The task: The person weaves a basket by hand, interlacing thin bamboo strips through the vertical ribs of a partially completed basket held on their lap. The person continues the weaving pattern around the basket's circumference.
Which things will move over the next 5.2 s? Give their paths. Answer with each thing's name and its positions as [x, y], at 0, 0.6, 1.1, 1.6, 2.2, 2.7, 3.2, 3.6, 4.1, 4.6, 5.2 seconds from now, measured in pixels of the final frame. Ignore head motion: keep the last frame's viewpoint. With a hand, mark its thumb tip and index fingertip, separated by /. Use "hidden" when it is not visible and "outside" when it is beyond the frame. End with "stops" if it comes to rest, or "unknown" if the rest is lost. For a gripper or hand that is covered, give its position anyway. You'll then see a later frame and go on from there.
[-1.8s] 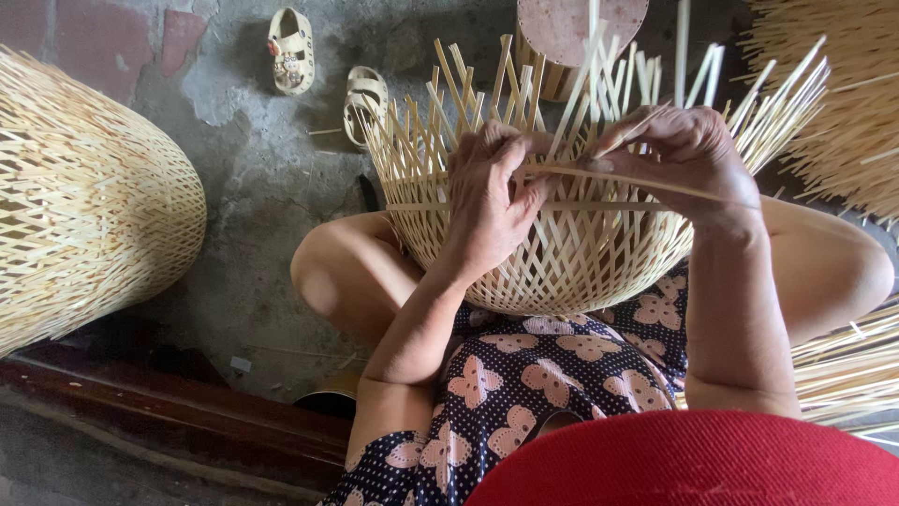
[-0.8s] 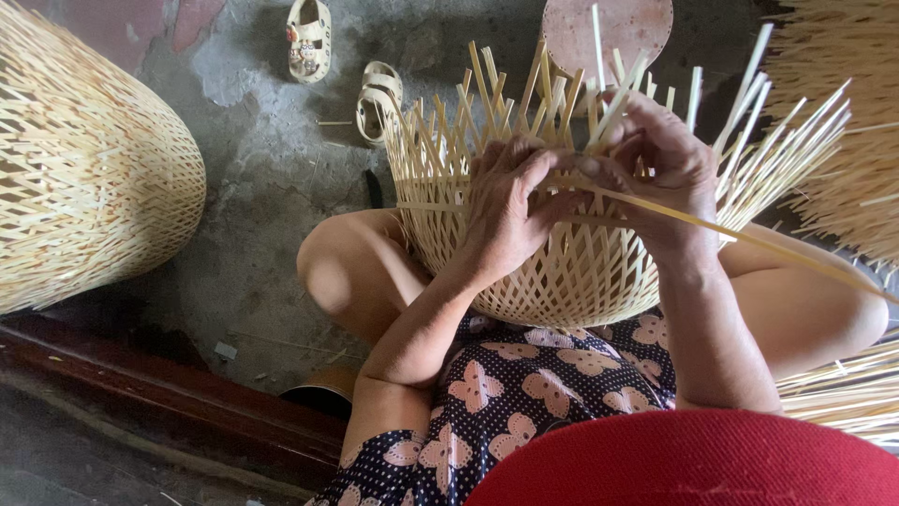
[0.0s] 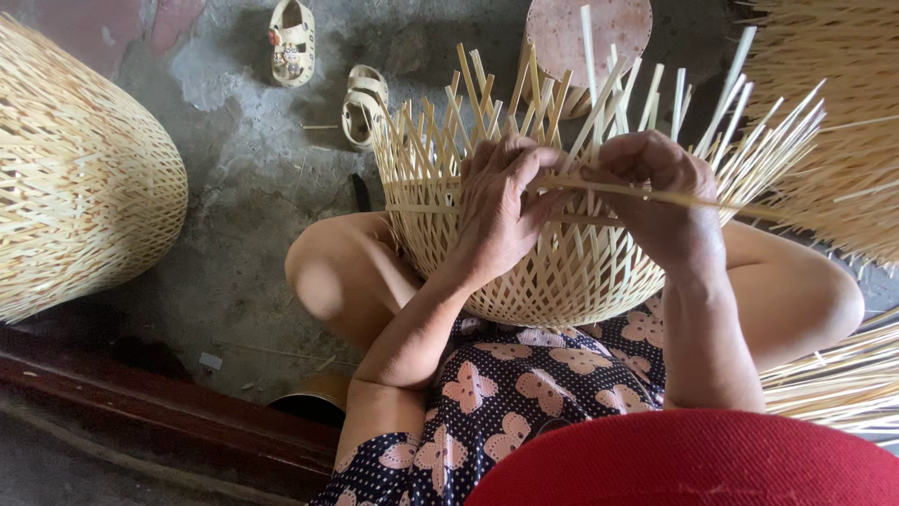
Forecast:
long thin bamboo strip: [681, 200] [716, 219] [649, 181] [714, 196] [730, 199] [731, 197] [734, 220] [706, 198] [732, 194] [711, 226] [737, 197]
left hand: [570, 193]/[559, 164] [570, 200]/[561, 170] [564, 198]/[561, 173] [571, 201]/[558, 146] [556, 191]/[550, 136] [557, 188]/[565, 145] [564, 189]/[571, 105] [570, 195]/[574, 157] [558, 195]/[574, 150] [564, 193]/[585, 162] [561, 208]/[562, 137]
right hand: [588, 173]/[599, 159] [584, 158]/[595, 151] [602, 209]/[607, 210] [615, 189]/[626, 197] [683, 211]/[708, 176] [600, 198]/[605, 186] [595, 191]/[600, 187] [593, 188]/[600, 176] [598, 200]/[607, 186] [581, 180]/[602, 143] [631, 190]/[649, 188]

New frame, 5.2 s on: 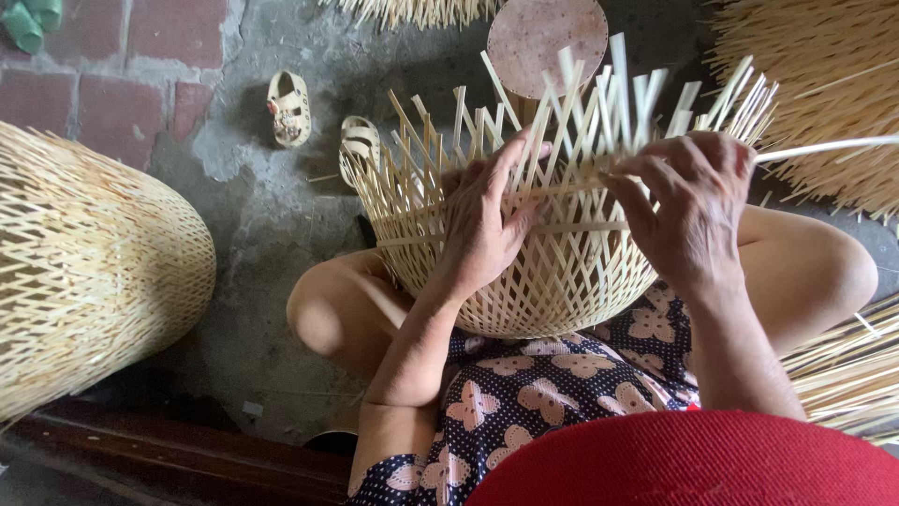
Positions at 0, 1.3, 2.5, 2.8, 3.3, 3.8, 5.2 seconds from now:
long thin bamboo strip: [709, 163] [717, 157] [727, 165] [730, 169] [730, 156] [730, 185] [709, 161]
left hand: [539, 204]/[514, 139] [544, 194]/[555, 162] [548, 188]/[562, 122] [533, 180]/[576, 117] [550, 178]/[528, 109] [558, 179]/[548, 107] [544, 216]/[518, 155]
right hand: [601, 175]/[621, 169] [583, 174]/[610, 170] [576, 178]/[589, 177] [574, 181]/[589, 175] [574, 169]/[583, 159] [598, 144]/[605, 147] [697, 187]/[724, 141]

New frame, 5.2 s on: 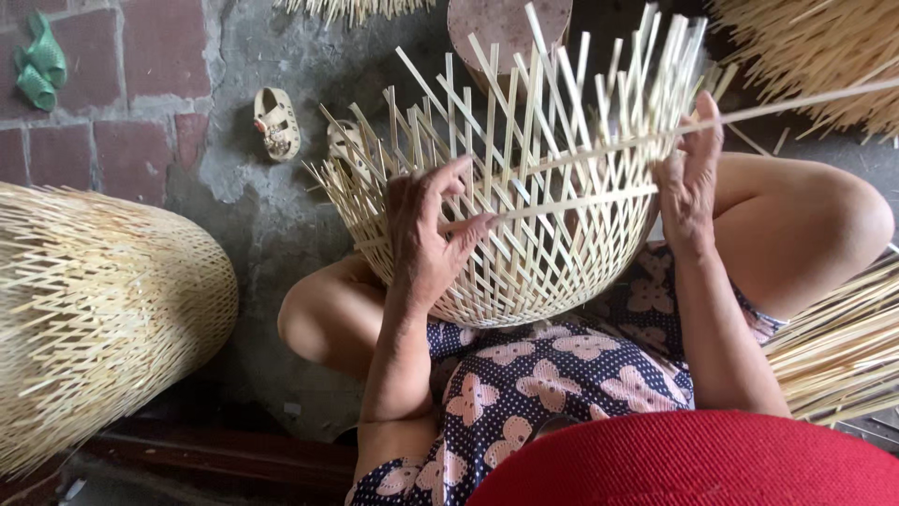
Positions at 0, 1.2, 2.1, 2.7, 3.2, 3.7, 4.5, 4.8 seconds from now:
long thin bamboo strip: [688, 128] [695, 88] [684, 135] [697, 116] [683, 154] [683, 126] [700, 104] [702, 112]
left hand: [505, 215]/[465, 160] [508, 182]/[490, 130] [525, 181]/[499, 120] [520, 183]/[506, 143] [517, 184]/[509, 142] [523, 181]/[506, 137] [526, 191]/[506, 147] [522, 194]/[507, 144]
right hand: [673, 161]/[709, 101] [523, 182]/[531, 143] [549, 137]/[549, 140] [523, 164]/[530, 132] [541, 142]/[553, 132] [578, 185]/[577, 182] [580, 145]/[573, 147] [574, 147]/[585, 145]

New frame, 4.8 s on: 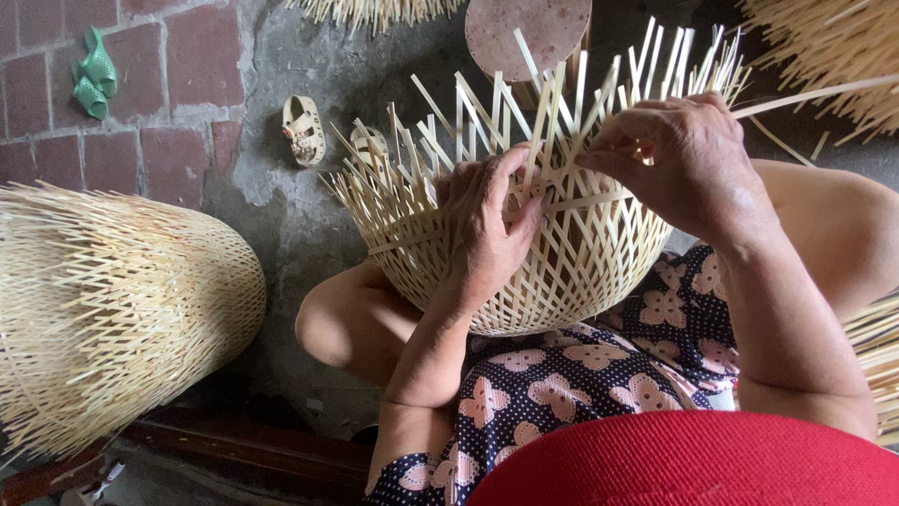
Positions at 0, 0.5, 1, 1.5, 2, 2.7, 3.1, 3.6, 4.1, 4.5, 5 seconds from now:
long thin bamboo strip: [723, 118] [712, 109] [712, 109] [712, 112] [707, 122] [695, 122] [687, 120] [698, 123] [664, 137] stops
left hand: [539, 202]/[522, 154] [561, 219]/[523, 154] [561, 240]/[528, 150] [563, 240]/[530, 149] [559, 221]/[532, 149] [555, 212]/[530, 145] [556, 210]/[525, 146] [556, 220]/[522, 152] [545, 207]/[501, 142] [539, 267]/[523, 241] [556, 315]/[501, 257]
right hand: [592, 155]/[602, 152] [571, 160]/[594, 158] [575, 156]/[593, 124] [592, 163]/[610, 157] [610, 213]/[625, 212] [590, 275]/[598, 271] [592, 268]/[599, 267] [628, 195]/[643, 185] [591, 145]/[606, 157] [589, 147]/[611, 161] [592, 140]/[611, 153]

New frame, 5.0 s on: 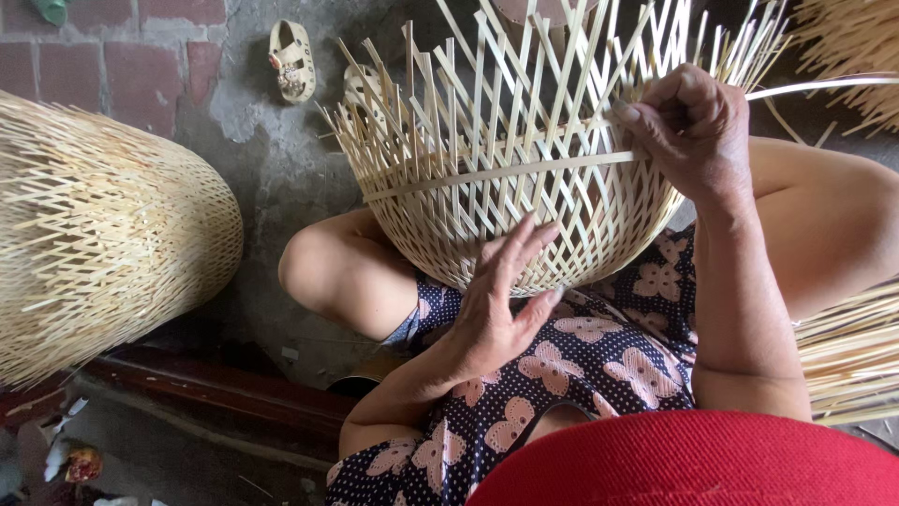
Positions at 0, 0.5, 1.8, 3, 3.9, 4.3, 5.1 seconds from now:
partly woven bamboo basket: [531, 164] [528, 163] [515, 173] [522, 171] [532, 160] [521, 164] [521, 156]
long thin bamboo strip: [702, 104] [697, 100] [765, 96] [776, 86] [758, 83] [752, 83] [730, 86]
left hand: [563, 288]/[520, 221] [544, 295]/[507, 245] [567, 191]/[578, 153] [579, 175]/[597, 136] [588, 167]/[612, 126] [605, 155]/[631, 123] [599, 154]/[630, 115]
right hand: [628, 103]/[644, 120] [634, 102]/[652, 118] [584, 98]/[594, 86] [566, 83]/[581, 76] [539, 95]/[545, 84] [509, 114]/[502, 85] [501, 90]/[516, 61]

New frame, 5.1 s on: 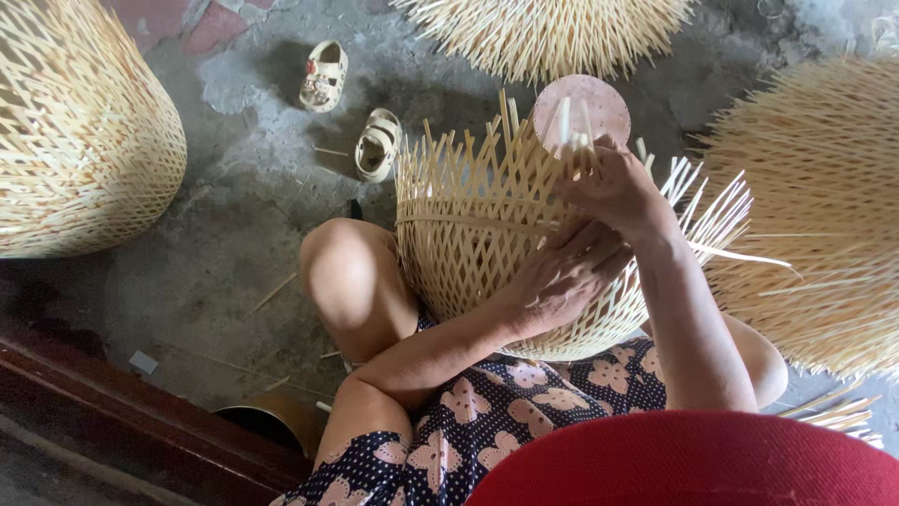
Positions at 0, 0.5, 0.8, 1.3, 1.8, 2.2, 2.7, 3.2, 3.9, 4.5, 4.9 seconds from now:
partly woven bamboo basket: [545, 239] [546, 237] [544, 236] [542, 238] [546, 236] [539, 246] [552, 241] [591, 242] [585, 242] [592, 251] [599, 249]
long thin bamboo strip: [702, 249] [710, 251] [702, 248] [698, 246] [698, 244] [661, 257] [660, 255] [692, 262] [704, 249] [705, 253] [707, 278]
left hand: [606, 259]/[634, 243] [606, 268]/[636, 244] [601, 268]/[631, 246] [601, 261]/[631, 242] [598, 261]/[620, 248] [583, 275]/[610, 238] [577, 297]/[593, 257] [579, 307]/[609, 256] [587, 238]/[619, 208] [589, 237]/[606, 234] [601, 241]/[641, 189]
right hand: [558, 189]/[567, 178] [576, 175]/[579, 156] [561, 173]/[558, 165] [560, 166]/[565, 160] [572, 192]/[620, 126] [656, 249]/[663, 257] [643, 240]/[637, 249] [646, 240]/[637, 247] [664, 250]/[670, 258] [607, 248]/[616, 230] [632, 251]/[630, 246]

